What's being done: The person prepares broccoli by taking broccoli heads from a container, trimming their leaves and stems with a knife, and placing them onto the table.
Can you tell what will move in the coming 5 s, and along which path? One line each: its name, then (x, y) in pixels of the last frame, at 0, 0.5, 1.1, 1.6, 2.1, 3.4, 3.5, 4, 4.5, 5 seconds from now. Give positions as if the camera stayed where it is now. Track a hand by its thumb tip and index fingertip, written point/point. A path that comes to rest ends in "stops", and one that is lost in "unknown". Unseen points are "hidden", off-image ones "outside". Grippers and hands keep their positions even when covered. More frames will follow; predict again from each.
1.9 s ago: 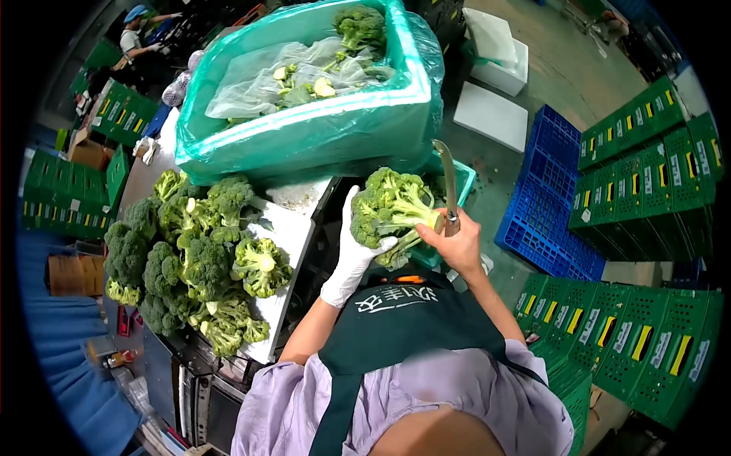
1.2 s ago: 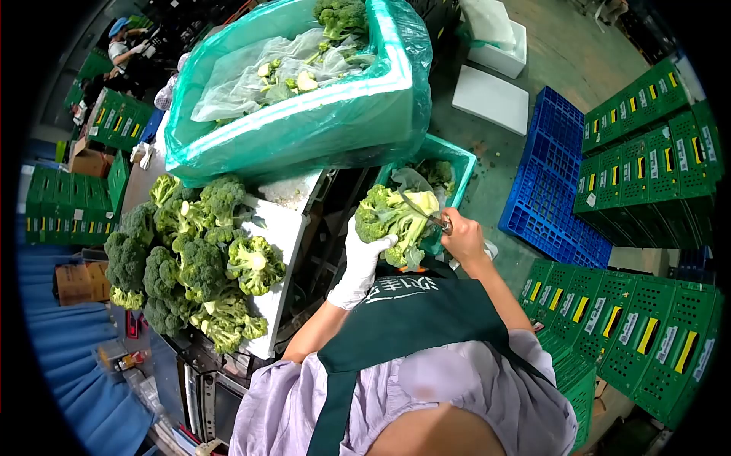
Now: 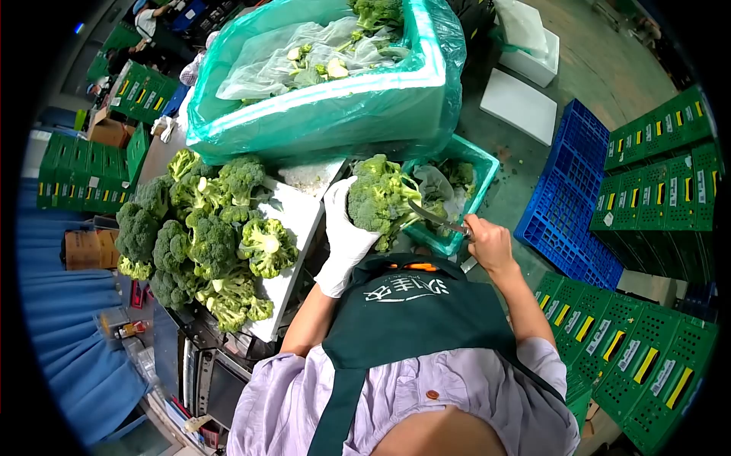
large broccoli head: (383, 199) (371, 194) (392, 222) (395, 232) (391, 227) (419, 212) (417, 210) (402, 197) (399, 192) (389, 208)
curved knife: (437, 219) (472, 223) (425, 230) (432, 225) (448, 223) (472, 185) (473, 184) (459, 186) (452, 191) (427, 223)
left hand: (387, 218)/(357, 180) (378, 218)/(349, 187) (370, 237)/(381, 187) (375, 242)/(395, 203) (366, 233)/(386, 203) (387, 219)/(393, 190) (386, 225)/(392, 188) (366, 223)/(381, 182) (396, 227)/(362, 169) (356, 219)/(370, 192)
right hand: (474, 231)/(471, 225) (486, 240)/(488, 230) (461, 224)/(459, 219) (471, 227)/(463, 215) (464, 226)/(462, 220) (462, 205)/(442, 223) (462, 205)/(439, 220) (451, 201)/(428, 211) (448, 205)/(420, 218) (454, 228)/(453, 216)

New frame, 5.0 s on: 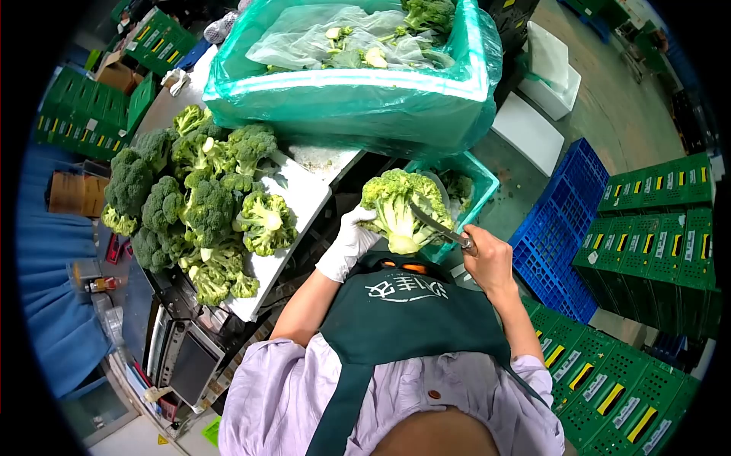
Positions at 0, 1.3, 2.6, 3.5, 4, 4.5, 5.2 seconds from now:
large broccoli head: (404, 207) (387, 212) (372, 192) (416, 212) (418, 235) (414, 207) (388, 196)
curved knife: (441, 229) (428, 249) (474, 232) (426, 223) (459, 216) (453, 233) (471, 205)
left hand: (371, 212)/(388, 188) (337, 208)/(364, 186) (349, 178)/(365, 168) (396, 191)/(409, 185) (400, 218)/(417, 211) (391, 205)/(402, 180) (357, 204)/(363, 176)
right hand: (466, 239)/(467, 227) (465, 245)/(461, 234) (481, 240)/(481, 232) (459, 225)/(463, 229) (469, 230)/(471, 225) (459, 236)/(463, 232) (479, 233)/(483, 226)

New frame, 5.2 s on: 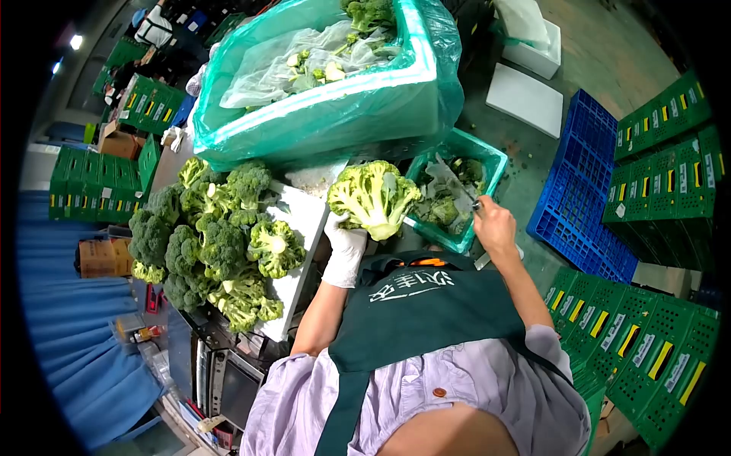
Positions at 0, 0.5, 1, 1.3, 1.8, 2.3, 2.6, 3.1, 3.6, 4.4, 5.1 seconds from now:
large broccoli head: (372, 198) (365, 205) (369, 208) (362, 209) (365, 209) (354, 222) (361, 221) (365, 216) (396, 194) (450, 186) (385, 196)
curved knife: (460, 186) (468, 197) (458, 179) (427, 217) (419, 224) (453, 219) (400, 228) (448, 184) (436, 181) (434, 174) (432, 167)
left hand: (342, 213)/(345, 185) (333, 220)/(336, 193) (336, 219)/(343, 191) (323, 219)/(339, 195) (330, 215)/(340, 193) (300, 224)/(338, 198) (309, 221)/(341, 196) (329, 222)/(342, 191) (379, 205)/(367, 177) (388, 207)/(390, 187) (345, 199)/(374, 187)
right hand: (476, 213)/(478, 204) (483, 221)/(484, 212) (459, 211)/(461, 207) (460, 219)/(457, 213) (460, 224)/(459, 221) (455, 225)/(456, 217) (433, 220)/(432, 221) (438, 215)/(446, 214) (412, 220)/(427, 191) (466, 202)/(453, 210) (418, 200)/(423, 211)

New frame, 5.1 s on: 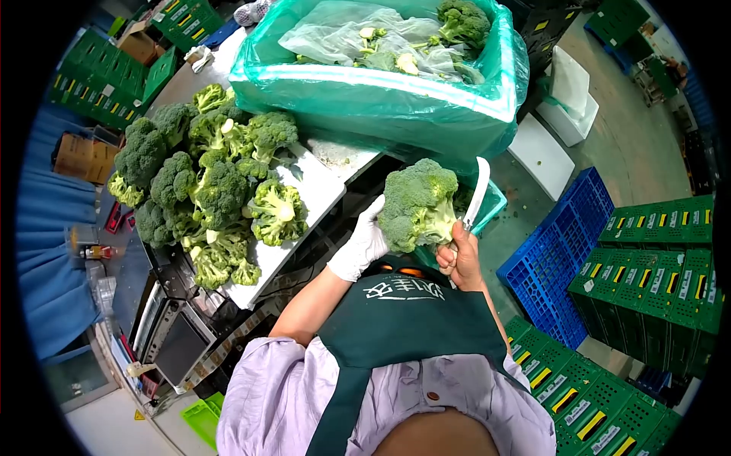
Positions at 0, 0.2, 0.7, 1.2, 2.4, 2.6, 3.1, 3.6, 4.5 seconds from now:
large broccoli head: (418, 205) (411, 199) (410, 203) (362, 203) (214, 177) (210, 158) (238, 132) stops
curved knife: (476, 198) (489, 208) (464, 185) (468, 178) (378, 192) (382, 194) (391, 196) (398, 189) (470, 211)
left hand: (382, 193)/(410, 192) (374, 191)/(401, 188) (383, 201)/(392, 185) (326, 203)/(343, 185) (213, 201)/(186, 191) (205, 179)/(182, 169) (215, 121)/(204, 128) (226, 104)/(213, 91) (415, 39)/(415, 32)
right hand: (454, 223)/(451, 234) (453, 220)/(455, 217) (429, 214)/(430, 216) (447, 180)/(445, 194) (372, 222)/(380, 217) (376, 225)/(384, 220) (385, 227)/(394, 222) (395, 222)/(403, 219) (459, 236)/(465, 237)

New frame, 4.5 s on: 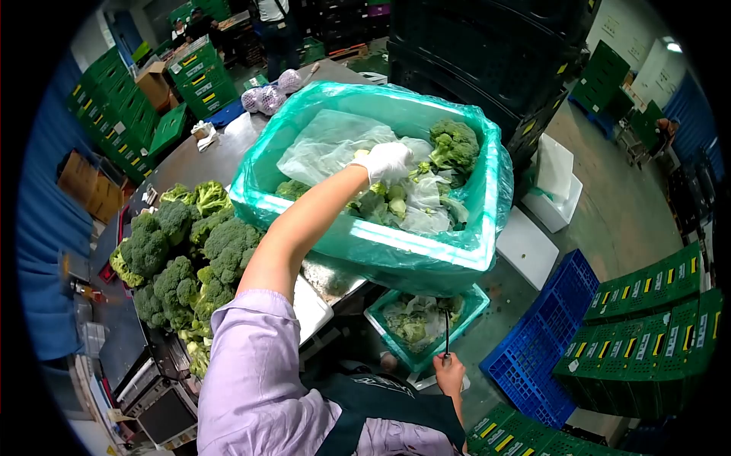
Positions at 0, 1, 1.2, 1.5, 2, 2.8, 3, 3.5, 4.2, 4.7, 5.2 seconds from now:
leafy broccoli head: (452, 147) (446, 144) (418, 143) (480, 176) (494, 391) (429, 354) (426, 360) (418, 357) (386, 327) (394, 329) (398, 316)
curved knife: (447, 335) (459, 349) (463, 358) (471, 379) (478, 413) (458, 408) (451, 402) (430, 376) (455, 361) (420, 377) (454, 364)
left hand: (405, 173)/(406, 162) (443, 148)/(428, 125) (432, 120)/(428, 116) (500, 195)/(509, 200) (512, 415)/(517, 412) (417, 358)/(424, 347) (421, 368)/(425, 355) (415, 365)/(402, 349) (377, 343)/(367, 322) (394, 349)/(378, 319) (393, 349)/(374, 316)
right hand: (435, 357)/(440, 357) (446, 370)/(451, 370) (445, 373)/(450, 373) (454, 401)/(458, 398) (458, 424)/(461, 425) (449, 409)/(454, 408) (444, 411)/(451, 411) (442, 395)/(445, 391) (442, 380)/(444, 382) (437, 397)/(441, 391) (452, 384)/(459, 382)

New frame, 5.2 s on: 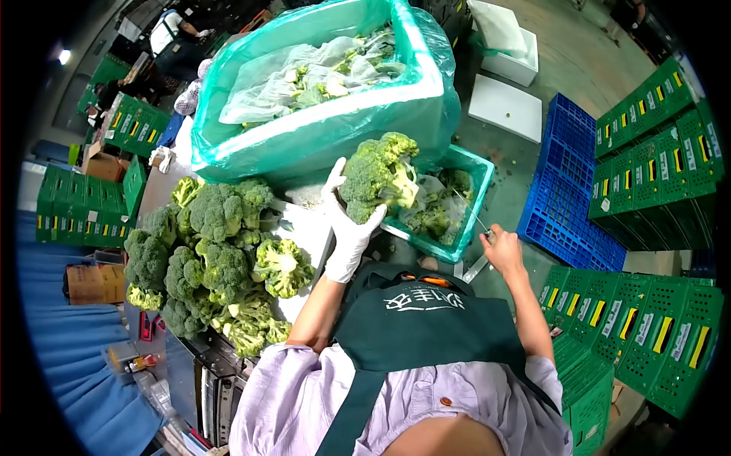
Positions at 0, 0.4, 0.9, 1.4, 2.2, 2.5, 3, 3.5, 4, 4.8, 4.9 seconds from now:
leafy broccoli head: (380, 177) (390, 184) (394, 194) (406, 207) (386, 199) (388, 200) (384, 194) (390, 190) (407, 197) (378, 193) (378, 194)
curved knife: (474, 217) (438, 215) (433, 212) (444, 214) (444, 230) (439, 223) (464, 202) (434, 234) (445, 232) (457, 223) (457, 221)
left hand: (386, 206)/(348, 177) (387, 214)/(355, 179) (376, 210)/(364, 173) (385, 214)/(380, 183) (385, 227)/(362, 194) (385, 235)/(374, 209) (371, 217)/(355, 179) (384, 216)/(358, 179) (396, 222)/(374, 189) (348, 190)/(376, 172) (351, 194)/(378, 177)
right hand: (483, 238)/(490, 234) (465, 231)/(470, 230) (466, 223)/(472, 225) (481, 222)/(480, 221) (450, 241)/(457, 237) (448, 243)/(453, 239) (464, 231)/(470, 229) (454, 257)/(459, 237) (456, 251)/(458, 242) (460, 242)/(467, 237) (460, 241)/(467, 236)

